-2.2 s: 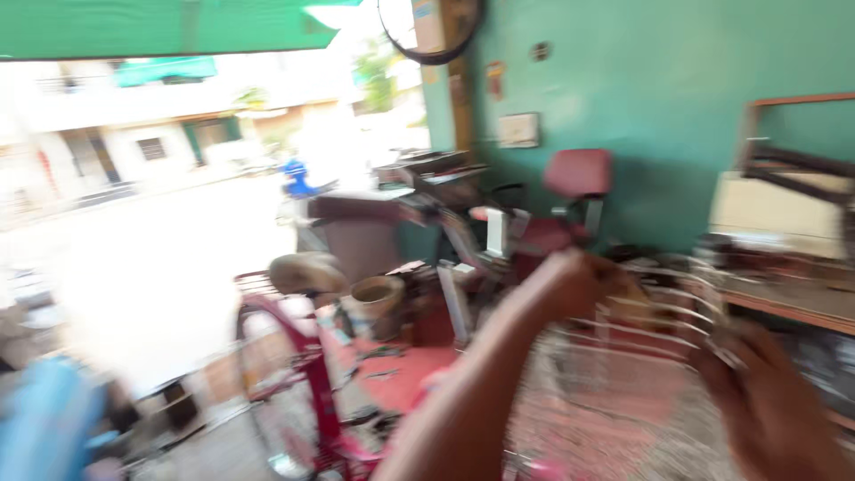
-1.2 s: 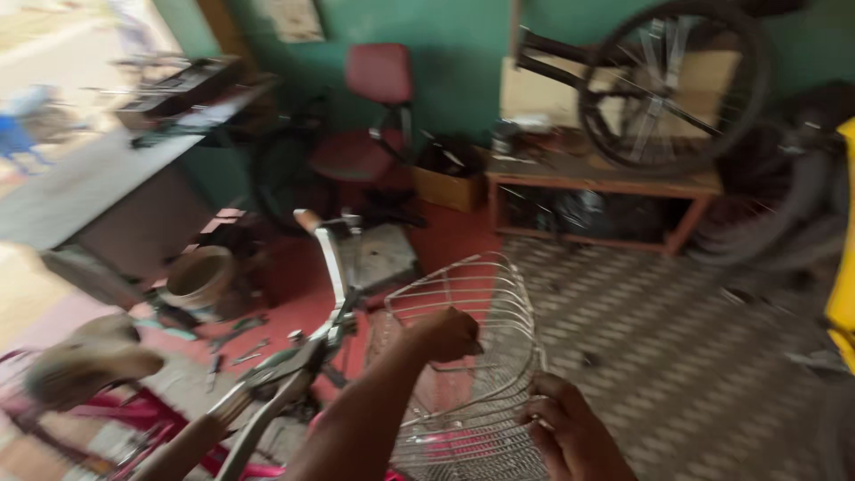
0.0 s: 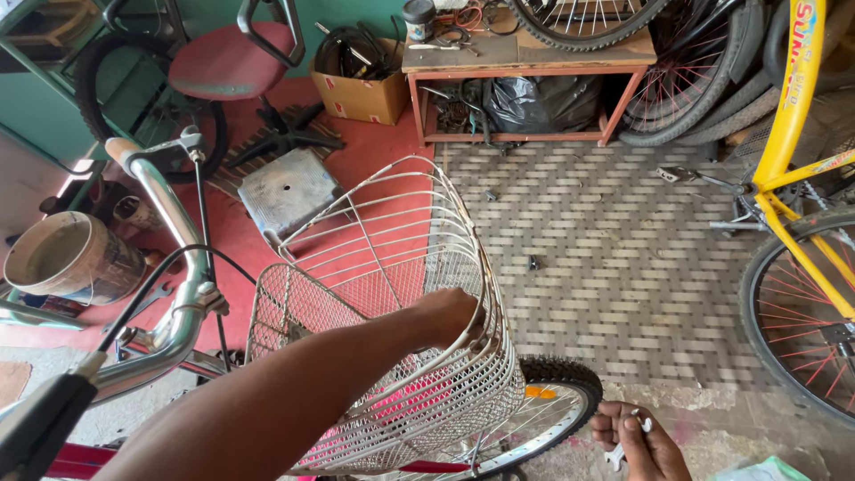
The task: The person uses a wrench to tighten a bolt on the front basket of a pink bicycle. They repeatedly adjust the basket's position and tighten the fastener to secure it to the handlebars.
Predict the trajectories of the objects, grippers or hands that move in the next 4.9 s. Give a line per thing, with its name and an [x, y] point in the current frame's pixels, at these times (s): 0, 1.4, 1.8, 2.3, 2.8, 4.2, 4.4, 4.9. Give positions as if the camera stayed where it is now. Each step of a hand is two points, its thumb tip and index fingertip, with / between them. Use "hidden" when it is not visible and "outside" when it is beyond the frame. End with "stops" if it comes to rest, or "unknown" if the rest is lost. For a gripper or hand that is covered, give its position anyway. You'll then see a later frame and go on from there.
small silver open-ended wrench: [629, 441] [606, 446] [617, 391] [535, 320] [517, 260] [518, 269] [514, 281] [512, 282]
left hand: [480, 333]/[471, 340] [477, 349]/[464, 344] [460, 285]/[458, 300] [469, 259]/[428, 269] [453, 301]/[421, 293] [473, 305]/[462, 283] [476, 305]/[463, 279] [478, 304]/[470, 289]
right hand: [629, 419]/[608, 412] [603, 428]/[583, 421] [604, 387]/[593, 385] [525, 323]/[528, 332] [513, 263]/[509, 273] [518, 267]/[512, 261] [515, 280]/[511, 274] [514, 278]/[505, 273]

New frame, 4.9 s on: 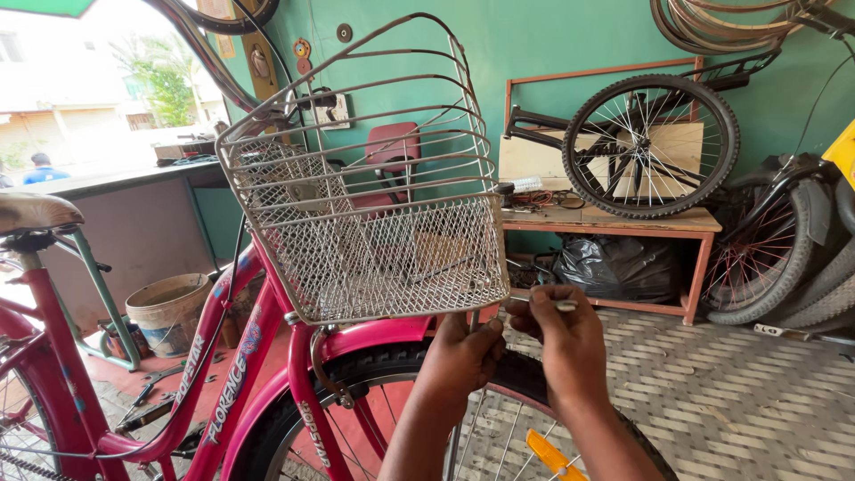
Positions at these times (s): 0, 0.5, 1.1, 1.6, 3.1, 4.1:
small silver open-ended wrench: [540, 302] [526, 285] [513, 321] [495, 335] [532, 302] [531, 302]
left hand: [498, 325]/[493, 314] [499, 323]/[492, 322] [492, 327]/[493, 313] [482, 338]/[475, 305] [486, 333]/[482, 320] [439, 310]/[466, 334]
right hand: [541, 292]/[533, 293] [549, 270]/[535, 280] [496, 317]/[510, 314] [472, 341]/[491, 324] [560, 304]/[539, 302] [555, 300]/[546, 301]

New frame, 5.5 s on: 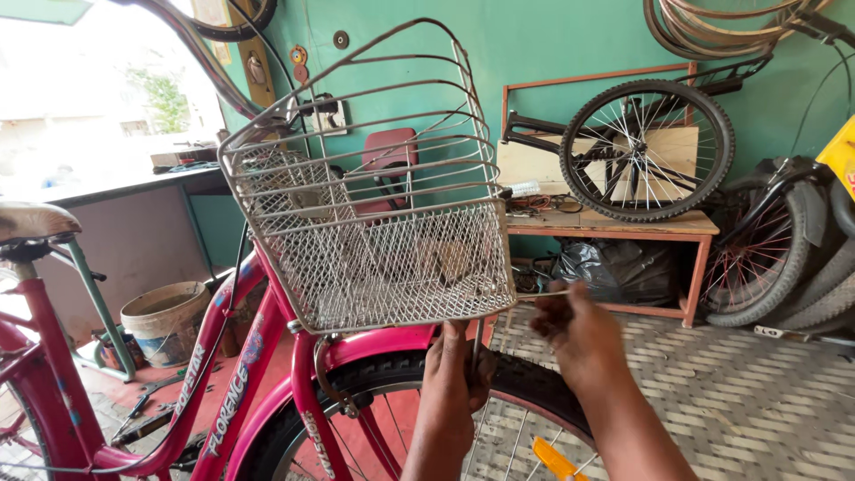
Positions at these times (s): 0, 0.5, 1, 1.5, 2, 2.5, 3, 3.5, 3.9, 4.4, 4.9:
small silver open-ended wrench: [540, 295] [545, 298] [502, 331] [547, 301] [558, 296] [517, 321] [537, 290] [553, 295] [542, 312] [526, 321] [529, 286]
left hand: [448, 320]/[471, 352] [446, 315]/[469, 351] [445, 317]/[467, 351] [448, 320]/[467, 361] [448, 318]/[472, 353] [446, 320]/[478, 346] [450, 324]/[477, 349] [492, 325]/[483, 304] [487, 332]/[480, 306] [487, 336]/[477, 304] [489, 337]/[475, 301]
right hand: [583, 286]/[557, 291] [576, 294]/[564, 297] [487, 344]/[502, 336] [589, 299]/[558, 301] [611, 288]/[583, 291] [513, 330]/[520, 324] [565, 279]/[543, 285] [570, 288]/[560, 291] [539, 310]/[536, 307] [514, 320]/[519, 319] [550, 267]/[538, 280]

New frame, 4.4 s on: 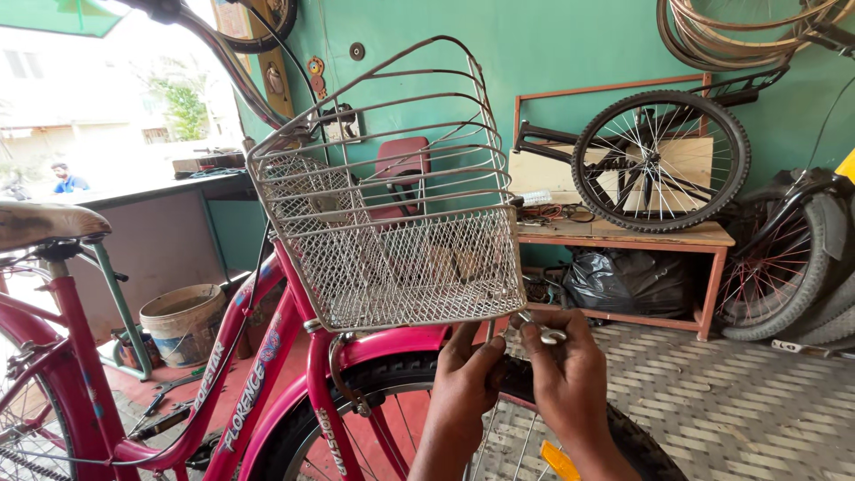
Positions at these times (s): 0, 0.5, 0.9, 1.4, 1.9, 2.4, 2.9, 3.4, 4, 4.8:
small silver open-ended wrench: [538, 327] [541, 294] [553, 319] [519, 344] [544, 322] [573, 294] [531, 324] [497, 340] [521, 327] [554, 311]
left hand: [500, 341]/[489, 310] [501, 343]/[487, 307] [502, 344]/[493, 310] [501, 346]/[489, 304] [504, 353]/[494, 314] [504, 351]/[487, 308] [498, 346]/[486, 307] [490, 349]/[486, 314] [483, 336]/[491, 355] [483, 337]/[491, 361]
right hand: [527, 327]/[531, 326] [562, 275]/[550, 288] [539, 312]/[541, 313] [493, 346]/[514, 329] [555, 328]/[538, 320] [630, 279]/[598, 288] [529, 334]/[527, 327] [483, 348]/[500, 341] [575, 318]/[561, 316] [574, 316]/[569, 312]

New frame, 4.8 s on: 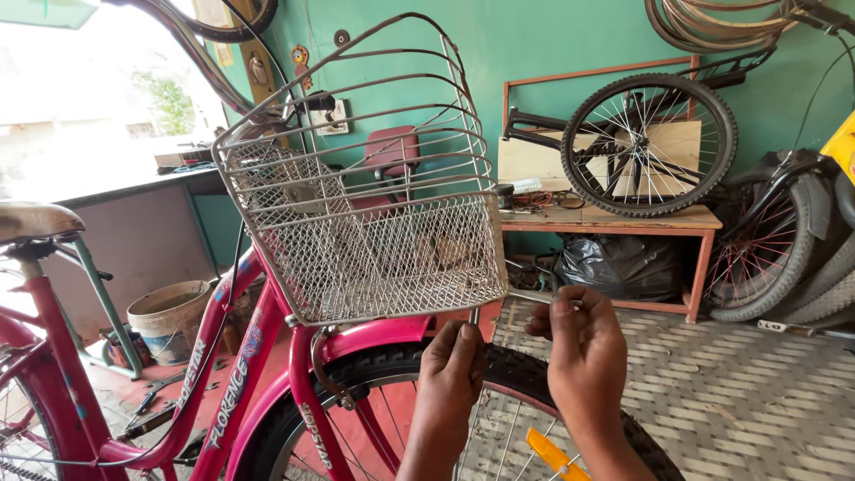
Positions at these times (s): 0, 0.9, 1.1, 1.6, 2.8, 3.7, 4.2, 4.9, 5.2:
small silver open-ended wrench: [538, 298] [527, 310] [539, 290] [546, 280] [489, 331] [517, 323] [518, 322] [536, 283] [551, 283]
left hand: [469, 326]/[477, 350] [470, 327]/[476, 351] [472, 328]/[478, 353] [471, 324]/[479, 346] [466, 325]/[482, 334] [471, 333]/[481, 346] [471, 332]/[481, 344] [476, 333]/[485, 349] [474, 325]/[490, 335]
right hand: [559, 302]/[554, 299] [524, 318]/[527, 314] [575, 284]/[559, 287] [589, 269]/[574, 273] [468, 346]/[492, 340] [518, 344]/[524, 332] [521, 332]/[525, 323] [567, 268]/[541, 282] [605, 277]/[580, 280]

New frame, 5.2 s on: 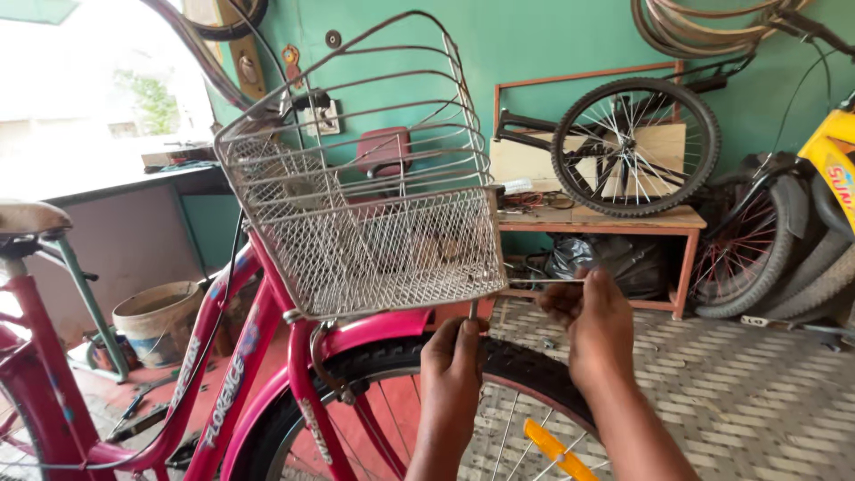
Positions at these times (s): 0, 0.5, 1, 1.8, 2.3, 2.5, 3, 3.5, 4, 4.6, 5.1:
small silver open-ended wrench: [545, 281] [521, 291] [516, 291] [516, 287] [512, 289] [503, 291] [506, 292] [511, 293] [529, 295] [511, 291] [504, 293]
left hand: [470, 322]/[486, 331] [486, 311]/[482, 313] [489, 317]/[497, 307] [486, 315]/[499, 315] [490, 307]/[490, 324] [489, 299]/[491, 306] [490, 310]/[496, 297] [486, 308]/[500, 302] [482, 304]/[497, 300] [492, 306]/[500, 307] [486, 313]/[492, 316]
right hand: [597, 274]/[573, 277] [556, 291]/[540, 289] [531, 291]/[533, 285] [526, 287]/[522, 284] [521, 294]/[529, 286] [509, 296]/[520, 292] [512, 300]/[516, 298] [524, 292]/[524, 281] [541, 300]/[542, 290] [534, 307]/[521, 298] [524, 291]/[523, 284]

